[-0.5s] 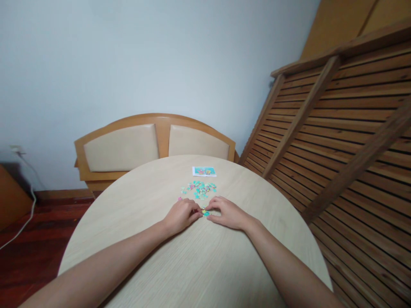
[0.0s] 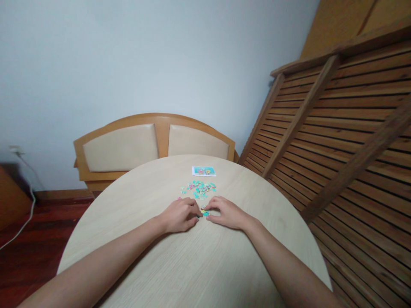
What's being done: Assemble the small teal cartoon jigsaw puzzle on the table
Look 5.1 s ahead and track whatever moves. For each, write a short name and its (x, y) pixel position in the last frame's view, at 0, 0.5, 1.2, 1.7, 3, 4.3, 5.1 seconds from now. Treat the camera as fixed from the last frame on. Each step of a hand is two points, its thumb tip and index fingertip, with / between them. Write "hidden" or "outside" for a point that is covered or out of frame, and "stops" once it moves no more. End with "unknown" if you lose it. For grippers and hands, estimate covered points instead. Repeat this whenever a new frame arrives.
partly assembled cartoon puzzle section: (205, 213) (205, 213) (206, 215) (207, 217) (211, 220) stops
puzzle piece with dark shoe: (200, 215) (200, 216) (202, 218) (204, 223) (207, 228) stops
teal puzzle piece: hidden hidden hidden hidden hidden (192, 203) (201, 207)
left hand: (196, 220)/(203, 218) (199, 217)/(201, 218) (199, 223)/(204, 222) (201, 228)/(207, 226) (195, 206)/(198, 199) (185, 202)/(194, 197) (195, 212)/(203, 206)
right hand: (208, 218)/(203, 212) (208, 218)/(202, 211) (209, 219)/(203, 215) (208, 214)/(205, 213) (205, 204)/(201, 199) (198, 221)/(193, 207) (212, 219)/(211, 215)

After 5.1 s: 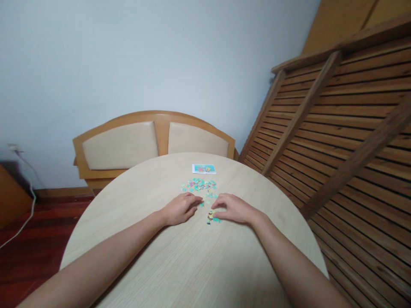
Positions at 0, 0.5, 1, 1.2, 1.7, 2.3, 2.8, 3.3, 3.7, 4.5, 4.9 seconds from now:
teal puzzle piece: (202, 204) (203, 208) (203, 210) (204, 209) (203, 212) (201, 213) (203, 214) hidden hidden hidden hidden
left hand: (195, 209)/(204, 203) (202, 210)/(205, 206) (202, 214)/(205, 206) (201, 213)/(204, 206) (202, 213)/(205, 207) (202, 214)/(204, 211) (203, 217)/(207, 218) (202, 217)/(207, 219) (201, 219)/(207, 219) (200, 219)/(204, 220) (201, 216)/(205, 213)
right hand: (213, 215)/(212, 211) (212, 213)/(208, 212) (212, 214)/(209, 212) (212, 212)/(207, 210) (209, 213)/(205, 211) (209, 214)/(204, 211) (209, 213)/(204, 211) (208, 217)/(204, 212) (207, 218)/(204, 212) (208, 218)/(204, 212) (205, 213)/(202, 204)

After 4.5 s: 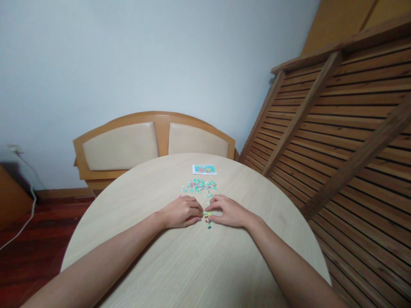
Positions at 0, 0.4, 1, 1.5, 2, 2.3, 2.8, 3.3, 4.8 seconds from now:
left hand: (201, 220)/(205, 221) (202, 217)/(205, 215) (201, 208)/(203, 196) (197, 202)/(198, 201) (195, 202)/(197, 196) (195, 202)/(197, 197) (183, 197)/(183, 191) (185, 199)/(187, 199) (190, 200)/(191, 194)
right hand: (208, 219)/(204, 213) (206, 214)/(202, 205) (206, 201)/(205, 190) (198, 195)/(195, 189) (202, 199)/(196, 189) (202, 198)/(198, 191) (209, 204)/(203, 199) (221, 203)/(216, 200) (208, 202)/(202, 195)

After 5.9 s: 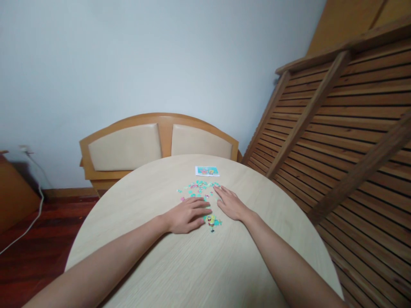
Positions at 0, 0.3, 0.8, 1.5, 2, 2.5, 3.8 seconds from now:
partly assembled cartoon puzzle section: (213, 222) (213, 222) (214, 220) (211, 210) hidden hidden hidden
puzzle piece with dark shoe: (213, 231) (213, 231) (212, 228) (211, 218) hidden hidden hidden
teal puzzle piece with black mark: hidden hidden (215, 196) (219, 206) (213, 229) (211, 229) (210, 222)
right hand: (218, 201)/(214, 188) (220, 201)/(213, 189) (215, 203)/(212, 194) (230, 210)/(216, 208) (220, 225)/(207, 225) (214, 233)/(211, 229) (211, 225)/(208, 222)

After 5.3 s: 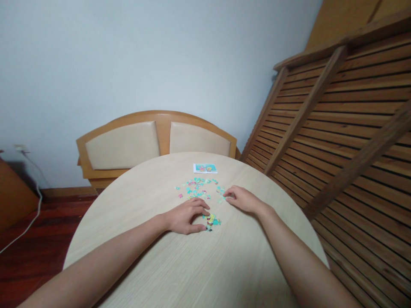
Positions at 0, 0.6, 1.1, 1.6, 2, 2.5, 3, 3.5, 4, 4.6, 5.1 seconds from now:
left hand: (206, 231)/(211, 219) (206, 233)/(212, 220) (206, 232)/(212, 219) (206, 231)/(212, 219) (206, 222)/(211, 213) (201, 211)/(205, 205) (199, 212)/(205, 213) (201, 213)/(202, 211) (204, 215)/(204, 212) (204, 221)/(205, 219) (203, 221)/(205, 220)
right hand: (227, 199)/(224, 197) (217, 198)/(214, 194) (217, 193)/(215, 183) (212, 202)/(207, 191) (214, 204)/(209, 194) (212, 205)/(205, 198) (209, 219)/(208, 206) (212, 216)/(210, 206) (211, 215)/(210, 205) (211, 214)/(211, 203) (226, 198)/(225, 197)

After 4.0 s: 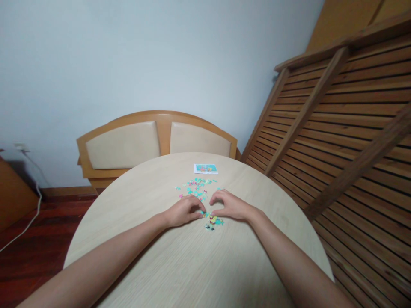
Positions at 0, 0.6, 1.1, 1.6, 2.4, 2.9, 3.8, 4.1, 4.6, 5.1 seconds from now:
pink puzzle piece: (181, 196) (181, 196) (181, 196) (181, 196) (181, 196) (181, 196) (181, 196) (181, 199) (187, 208) (188, 213)
left hand: (204, 216)/(205, 213) (205, 222)/(205, 220) (204, 222)/(206, 221) (203, 223)/(208, 221) (193, 201)/(195, 200) (187, 194)/(191, 190) (170, 192)/(173, 190) (181, 203)/(182, 199) (188, 213)/(187, 215) (186, 216)/(190, 214)
right hand: (212, 216)/(211, 206) (211, 215)/(212, 204) (227, 199)/(226, 197) (225, 200)/(221, 195) (224, 200)/(219, 197) (228, 199)/(222, 197) (227, 199)/(221, 198) (227, 200)/(221, 199) (223, 202)/(217, 200) (210, 222)/(205, 217)

